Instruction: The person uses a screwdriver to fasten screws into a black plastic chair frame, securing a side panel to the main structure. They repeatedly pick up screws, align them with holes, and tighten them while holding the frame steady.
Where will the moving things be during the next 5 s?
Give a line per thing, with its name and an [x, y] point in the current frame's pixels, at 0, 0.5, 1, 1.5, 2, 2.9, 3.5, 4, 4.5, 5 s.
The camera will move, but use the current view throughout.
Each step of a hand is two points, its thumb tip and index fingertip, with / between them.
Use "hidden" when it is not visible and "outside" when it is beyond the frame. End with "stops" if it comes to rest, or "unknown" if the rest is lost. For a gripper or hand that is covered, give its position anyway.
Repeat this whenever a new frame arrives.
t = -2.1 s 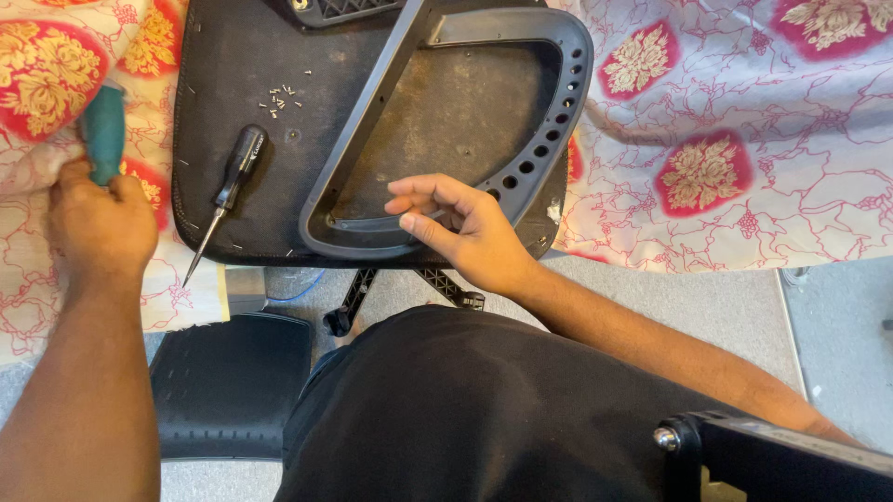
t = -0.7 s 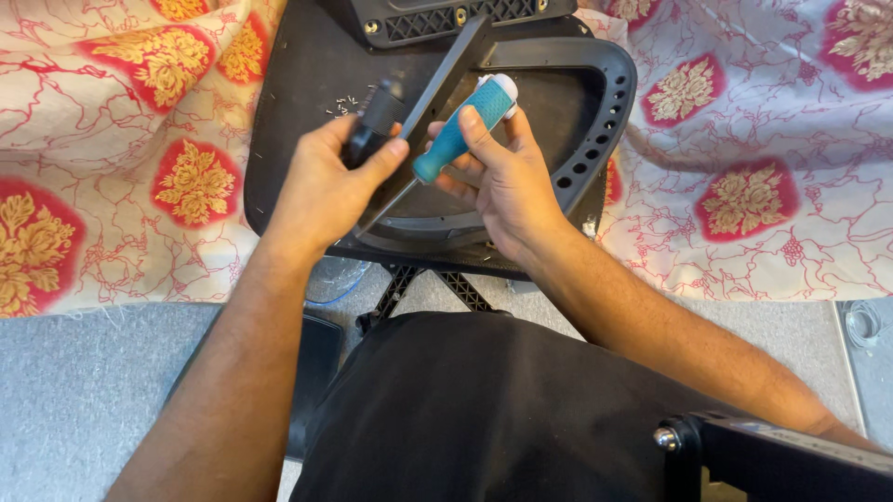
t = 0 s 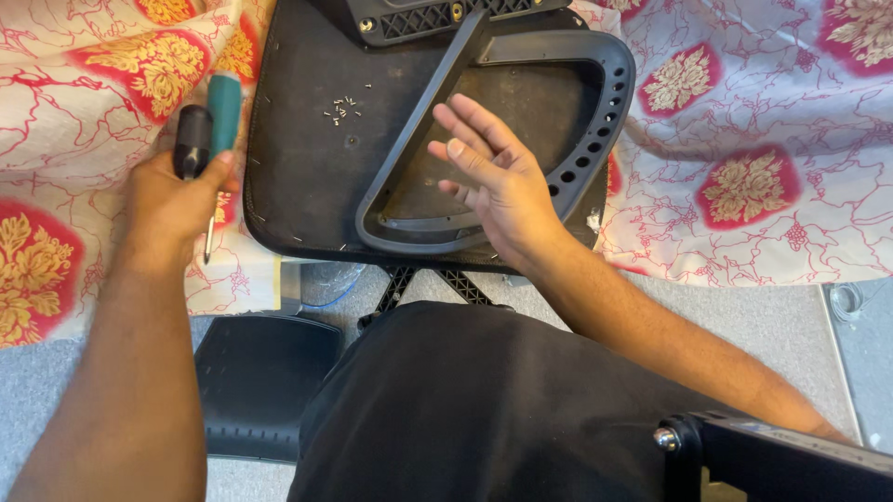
teal and white screwdriver: [222, 132] [227, 161] [227, 161] [226, 155] [213, 106] [530, 163] [538, 156] [524, 167] [527, 152] [540, 118]
black-handled screwdriver: [194, 160] [180, 171] [202, 143] [230, 133] stops
left hand: [232, 159]/[225, 165] [208, 160]/[209, 165] [190, 155]/[162, 107] [225, 186]/[207, 163] [205, 138]/[204, 117] [410, 220]/[404, 188] outside outside outside [427, 176]/[404, 96]
right hand: [457, 146]/[455, 99] [451, 168]/[439, 134] [455, 170]/[444, 143] [468, 170]/[458, 145] [465, 165]/[450, 142] [567, 156]/[565, 134] [578, 146]/[576, 123] [560, 155]/[558, 130] [569, 143]/[567, 112] [561, 109]/[568, 95]

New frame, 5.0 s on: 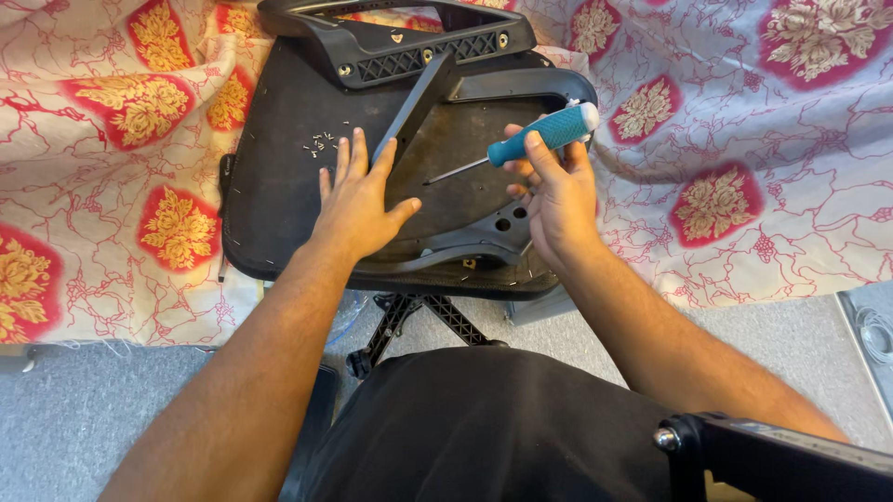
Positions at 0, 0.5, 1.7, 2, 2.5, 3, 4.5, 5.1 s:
teal and white screwdriver: [516, 146] [519, 162] [520, 164] [520, 165] [519, 164] [509, 164] [499, 171] [470, 178]
small silver screw: hidden hidden hidden hidden [297, 134] [348, 226] [349, 221] hidden
left hand: [418, 207]/[392, 135] [310, 154]/[311, 147] [309, 142]/[304, 136] [294, 143]/[295, 137] [300, 134]/[293, 129] [352, 229]/[355, 226] [354, 229]/[356, 223] [349, 231]/[335, 198]
right hand: [534, 137]/[542, 124] [547, 152]/[543, 144] [550, 153]/[545, 143] [551, 153]/[546, 145] [549, 156]/[546, 144] [539, 151]/[534, 140] [528, 161]/[522, 145] [490, 174]/[483, 150]

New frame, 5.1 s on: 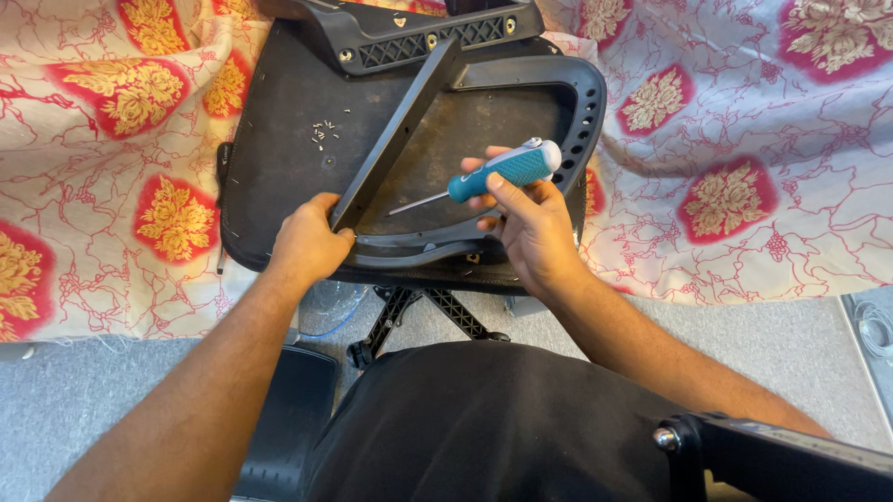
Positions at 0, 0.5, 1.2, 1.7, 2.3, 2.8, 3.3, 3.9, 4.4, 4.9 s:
teal and white screwdriver: [477, 183] [475, 184] [377, 164] [358, 170] [334, 177] [323, 220] [291, 248] [275, 250] [272, 250] [376, 189]
black plastic armrest frame with round holes: [391, 142] [391, 140] [408, 104] [407, 110] [416, 106] [398, 132] [385, 144] [388, 144] [383, 143] [392, 120]
left hand: [351, 232]/[337, 198] [353, 235]/[342, 210] [344, 229]/[357, 208] [344, 230]/[358, 210] [352, 234]/[365, 215] [328, 224]/[318, 176] [317, 246]/[268, 225] [296, 239]/[264, 230] [284, 244]/[239, 223] [374, 235]/[341, 176]
right hand: [498, 179]/[491, 153] [493, 180]/[487, 154] [366, 182]/[368, 131] [345, 193]/[345, 149] [335, 216]/[319, 95] [326, 253]/[288, 175] [399, 254]/[394, 195] [411, 280]/[417, 242] [410, 279]/[416, 244] [353, 218]/[330, 174]

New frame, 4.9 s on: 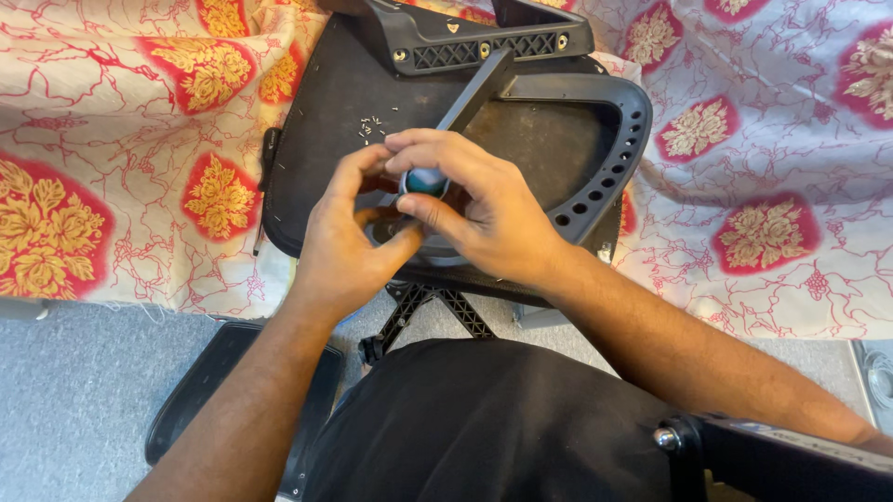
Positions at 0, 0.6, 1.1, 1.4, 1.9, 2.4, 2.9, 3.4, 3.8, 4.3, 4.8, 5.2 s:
teal and white screwdriver: [423, 183] [499, 221] [691, 259] [725, 319] [701, 348] [670, 338] [666, 337] [667, 335] [670, 328] [683, 308] [672, 341] [670, 341]
black plastic armrest frame with round holes: [458, 117] [461, 148] [564, 168] [585, 190] [586, 189] [587, 202] stops
left hand: [408, 228]/[385, 166] [424, 253]/[417, 242] [556, 279]/[566, 267] [584, 279]/[572, 282] [583, 277]/[576, 280] [586, 297]/[567, 292] stops
right hand: [403, 207]/[392, 161] [509, 234]/[521, 186] [722, 277]/[766, 249] [768, 347]/[824, 346] [734, 369]/[759, 364] [683, 353]/[689, 333] [678, 354]/[683, 334] [680, 351]/[687, 333] [686, 342]/[694, 331] [706, 317]/[720, 312] [701, 348]/[699, 345] [696, 346]/[692, 345]

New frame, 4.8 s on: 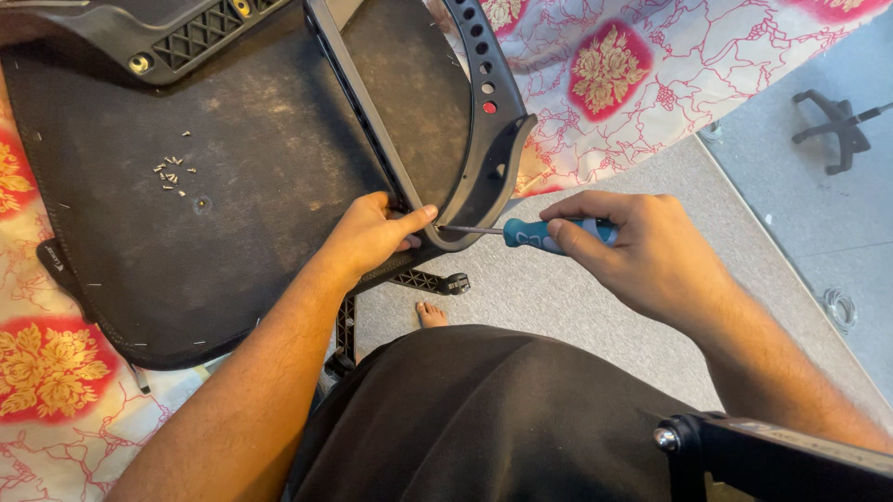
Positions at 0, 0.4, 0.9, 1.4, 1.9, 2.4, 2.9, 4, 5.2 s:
teal and white screwdriver: [530, 234] [528, 235] [522, 237] [526, 229] [522, 222] [523, 221] [521, 223] [509, 214] [490, 184]
left hand: [432, 210]/[418, 211] [432, 210]/[416, 212] [434, 209]/[418, 211] [433, 209]/[417, 213] [432, 209]/[415, 215] [430, 208]/[414, 212] [429, 210]/[412, 211] [418, 198]/[401, 207] [409, 197]/[390, 201]
right hand: [558, 232]/[554, 221] [552, 233]/[549, 225] [532, 256]/[536, 231] [534, 251]/[539, 190] [533, 233]/[554, 209] [521, 244]/[543, 191] [534, 241]/[541, 201] [521, 226]/[543, 201] [516, 139]/[529, 140]

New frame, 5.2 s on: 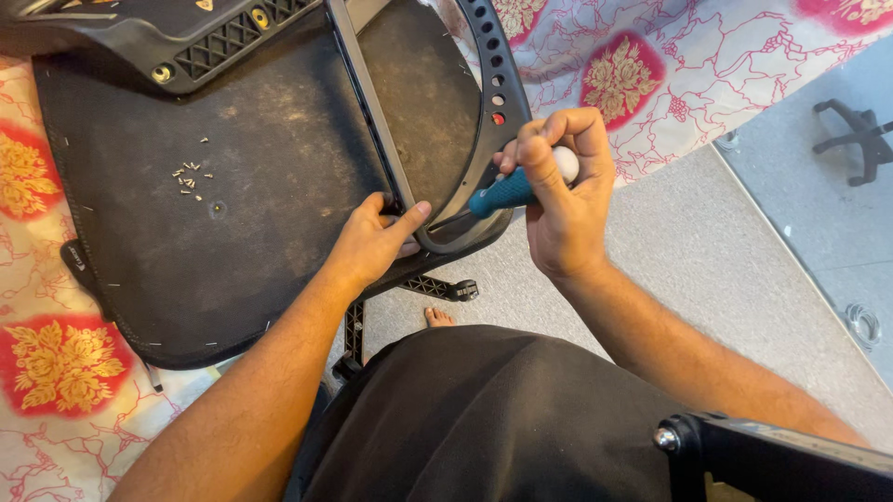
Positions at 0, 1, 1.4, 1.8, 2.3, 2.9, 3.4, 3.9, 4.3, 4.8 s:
teal and white screwdriver: [502, 192] [486, 183] [484, 191] [486, 199] [495, 217] [480, 231] [460, 244] [436, 250] [449, 300] [406, 262]
black plastic armrest frame with round holes: [371, 119] [372, 118] [375, 119] [373, 119] [374, 121] [367, 125] [371, 132] [384, 134] [376, 150] [354, 137]
left hand: [424, 202]/[406, 205] [424, 205]/[401, 207] [424, 204]/[404, 209] [426, 206]/[404, 208] [423, 204]/[399, 207] [425, 211]/[392, 214] [485, 268]/[459, 209] [464, 263]/[431, 216] [485, 293]/[447, 246] [445, 267]/[415, 229]
right hand: [529, 149]/[543, 150] [501, 189]/[499, 133] [471, 211]/[482, 147] [464, 217]/[485, 158] [485, 241]/[496, 189] [454, 257]/[465, 211] [439, 250]/[452, 217] [445, 263]/[434, 213] [439, 282]/[425, 245] [479, 200]/[478, 175]

